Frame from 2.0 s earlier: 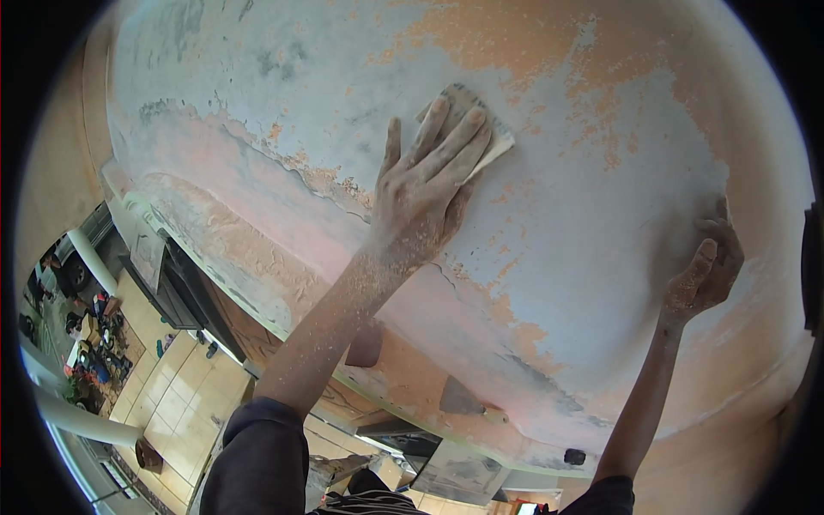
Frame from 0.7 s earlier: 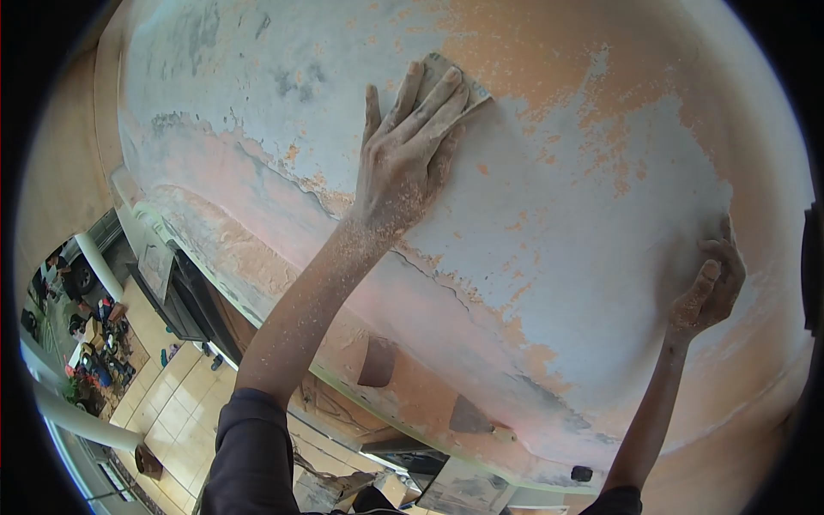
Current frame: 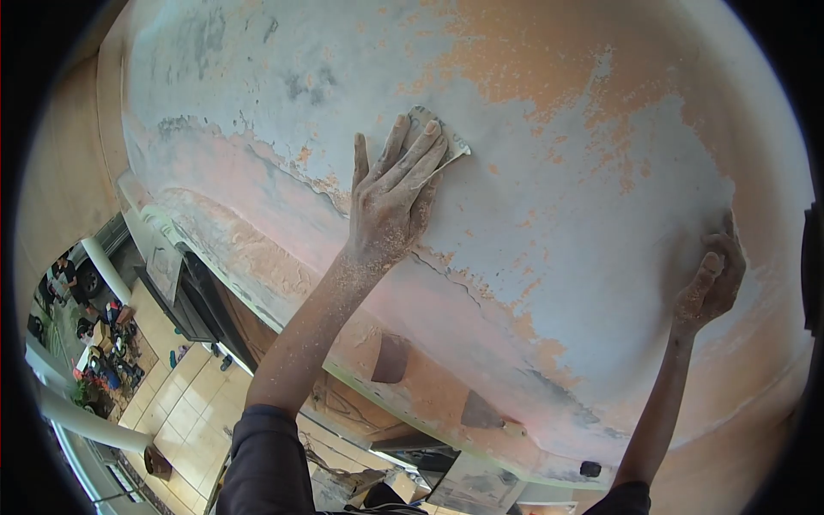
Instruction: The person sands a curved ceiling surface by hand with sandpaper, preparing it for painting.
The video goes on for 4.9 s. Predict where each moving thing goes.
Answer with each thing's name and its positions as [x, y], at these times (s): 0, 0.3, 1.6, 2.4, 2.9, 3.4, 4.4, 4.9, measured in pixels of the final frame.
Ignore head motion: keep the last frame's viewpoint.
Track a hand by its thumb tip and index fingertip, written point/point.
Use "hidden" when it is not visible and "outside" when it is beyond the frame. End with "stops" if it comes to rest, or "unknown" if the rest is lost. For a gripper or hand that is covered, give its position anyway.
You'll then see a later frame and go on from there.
folded sandpaper sheet: [429, 142] [485, 174] [647, 158] [534, 79] [379, 187] [476, 27] outside [349, 159]
left hand: [436, 158]/[446, 126] [481, 201]/[497, 163] [365, 307]/[361, 286] [371, 311]/[372, 290] [374, 304]/[362, 264] [368, 224]/[351, 180] [315, 167]/[315, 134] [281, 192]/[280, 155]
right hand: [719, 254]/[718, 233] [715, 252]/[721, 231] [632, 174]/[627, 143] [507, 128]/[490, 86] [407, 178]/[394, 146] [454, 106]/[425, 81] [416, 71]/[399, 48] [356, 164]/[339, 150]

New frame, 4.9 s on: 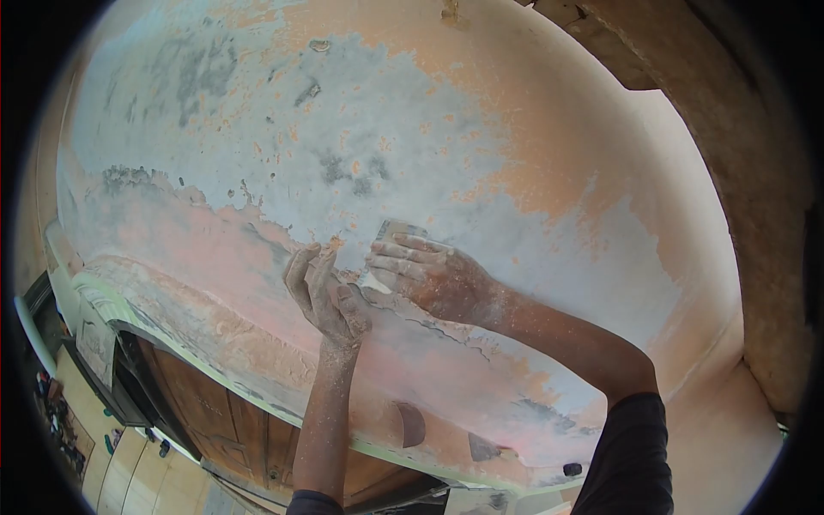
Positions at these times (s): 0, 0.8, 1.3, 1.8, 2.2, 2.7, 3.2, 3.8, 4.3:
folded sandpaper sheet: [393, 254] [476, 57] [358, 171] [335, 261] [404, 210] [550, 156] [431, 314] [587, 186] [500, 320]
left hand: [343, 289]/[328, 248] [346, 295]/[310, 264] [336, 295]/[296, 266] [307, 290]/[263, 264] [289, 286]/[252, 260] [301, 280]/[269, 253] [322, 277]/[291, 252] [337, 276]/[301, 251] [336, 278]/[302, 251]
right hand: [400, 259]/[381, 243] [433, 111]/[420, 99] [359, 211]/[349, 204] [355, 247]/[340, 236] [410, 232]/[396, 219] [488, 213]/[483, 186] [490, 248]/[482, 224] [538, 243]/[538, 219] [521, 307]/[517, 286]

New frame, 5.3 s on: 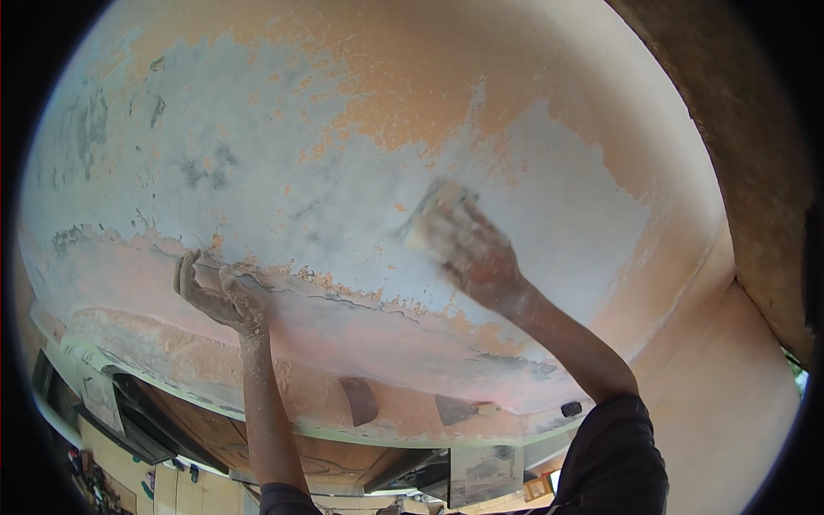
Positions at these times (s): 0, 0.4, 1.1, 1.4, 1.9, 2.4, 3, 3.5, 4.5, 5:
folded sandpaper sheet: [435, 214] [446, 232] [455, 275] [515, 220] [430, 331] [516, 183] [368, 307] [357, 190] [330, 166] outside
right hand: [445, 245]/[429, 233] [486, 231]/[478, 209] [478, 269]/[467, 251] [491, 271]/[491, 247] [450, 324]/[438, 315] [491, 252]/[482, 231] [391, 312]/[376, 299] [380, 218]/[357, 208] [375, 151]/[356, 136] [424, 43]/[403, 28]

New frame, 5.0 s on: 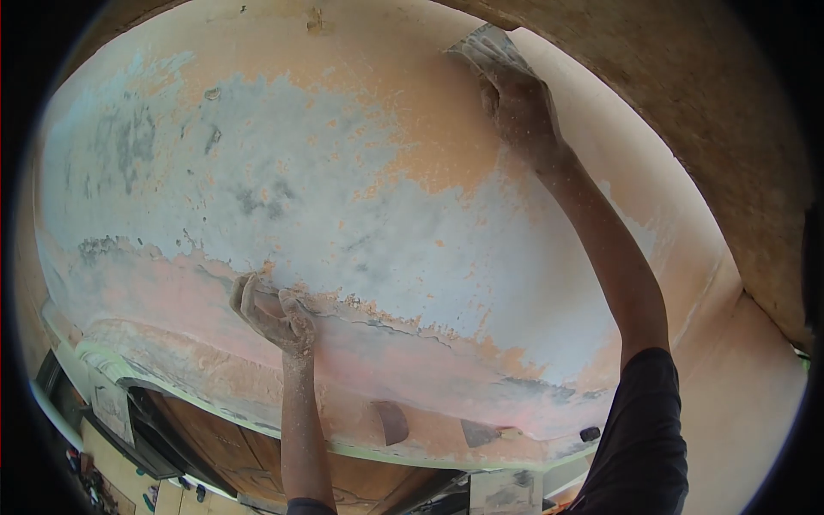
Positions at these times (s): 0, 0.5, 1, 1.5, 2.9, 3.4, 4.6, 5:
folded sandpaper sheet: [484, 51] [384, 100] [356, 129] [452, 130] [504, 245] [359, 72] [514, 71] [456, 49]
left hand: [283, 289]/[251, 274] [279, 290]/[252, 273] [282, 289]/[252, 274] [284, 290]/[254, 273] [496, 253]/[497, 236] [383, 80]/[375, 52] [518, 85]/[513, 62] [466, 69]/[469, 47]
right hand: [459, 102]/[442, 87] [379, 141]/[362, 124] [359, 139]/[345, 126] [457, 162]/[442, 145] [531, 261]/[531, 221] [564, 191]/[574, 155] [570, 193]/[576, 167] [572, 191]/[578, 169]

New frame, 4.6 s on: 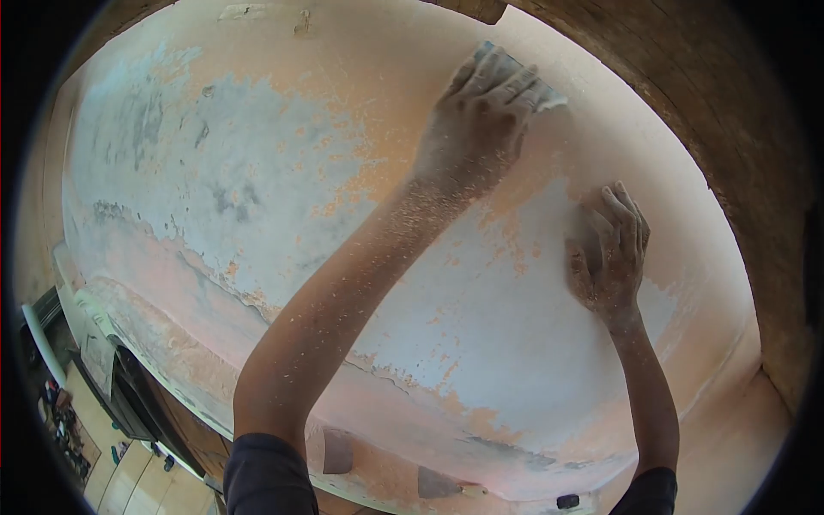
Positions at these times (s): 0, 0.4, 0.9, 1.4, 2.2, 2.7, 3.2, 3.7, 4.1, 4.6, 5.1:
folded sandpaper sheet: [511, 80] [440, 53] [354, 88] [553, 186] [567, 156] [457, 91] [589, 151] [558, 171] [516, 170] [274, 64] [404, 132]
left hand: [513, 96]/[513, 70] [449, 75]/[457, 51] [411, 117]/[412, 85] [546, 198]/[551, 165] [565, 185]/[573, 152] [511, 139]/[514, 104] [600, 192]/[609, 165] [551, 188]/[562, 157] [501, 180]/[520, 152] [355, 100]/[366, 79] [369, 133]/[387, 99]
right hand: [576, 240]/[585, 207] [578, 237]/[587, 210] [559, 250]/[577, 208] [558, 249]/[575, 209] [559, 253]/[575, 215] [527, 327]/[544, 280] [527, 332]/[543, 287] stops

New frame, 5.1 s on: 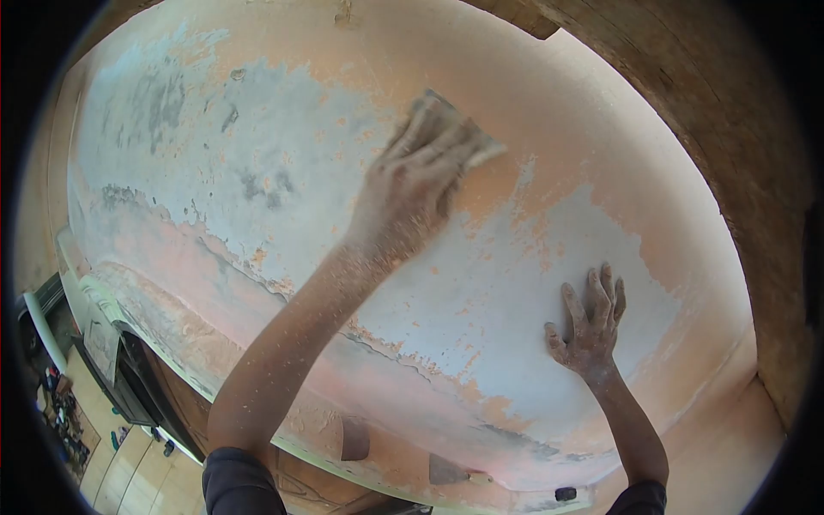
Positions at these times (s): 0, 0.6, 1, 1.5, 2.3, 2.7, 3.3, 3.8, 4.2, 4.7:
folded sandpaper sheet: [451, 131] [412, 86] [471, 92] [613, 186] [633, 198] [535, 168] [346, 130] [509, 250] [538, 258] [503, 189]
left hand: [416, 130]/[435, 98] [469, 145]/[473, 116] [509, 134]/[510, 104] [601, 195]/[609, 171] [628, 214]/[637, 194] [539, 205]/[551, 177] [423, 183]/[432, 152] [490, 267]/[510, 241] [520, 281]/[542, 257] [528, 242]/[543, 216]
right hand: [550, 322]/[564, 286] [546, 322]/[559, 289] [548, 324]/[562, 290] [548, 324]/[561, 290] [548, 327]/[562, 293] [547, 323]/[558, 294] [549, 323]/[560, 295] [549, 325]/[559, 297] [568, 332]/[576, 305] [588, 354]/[609, 325]

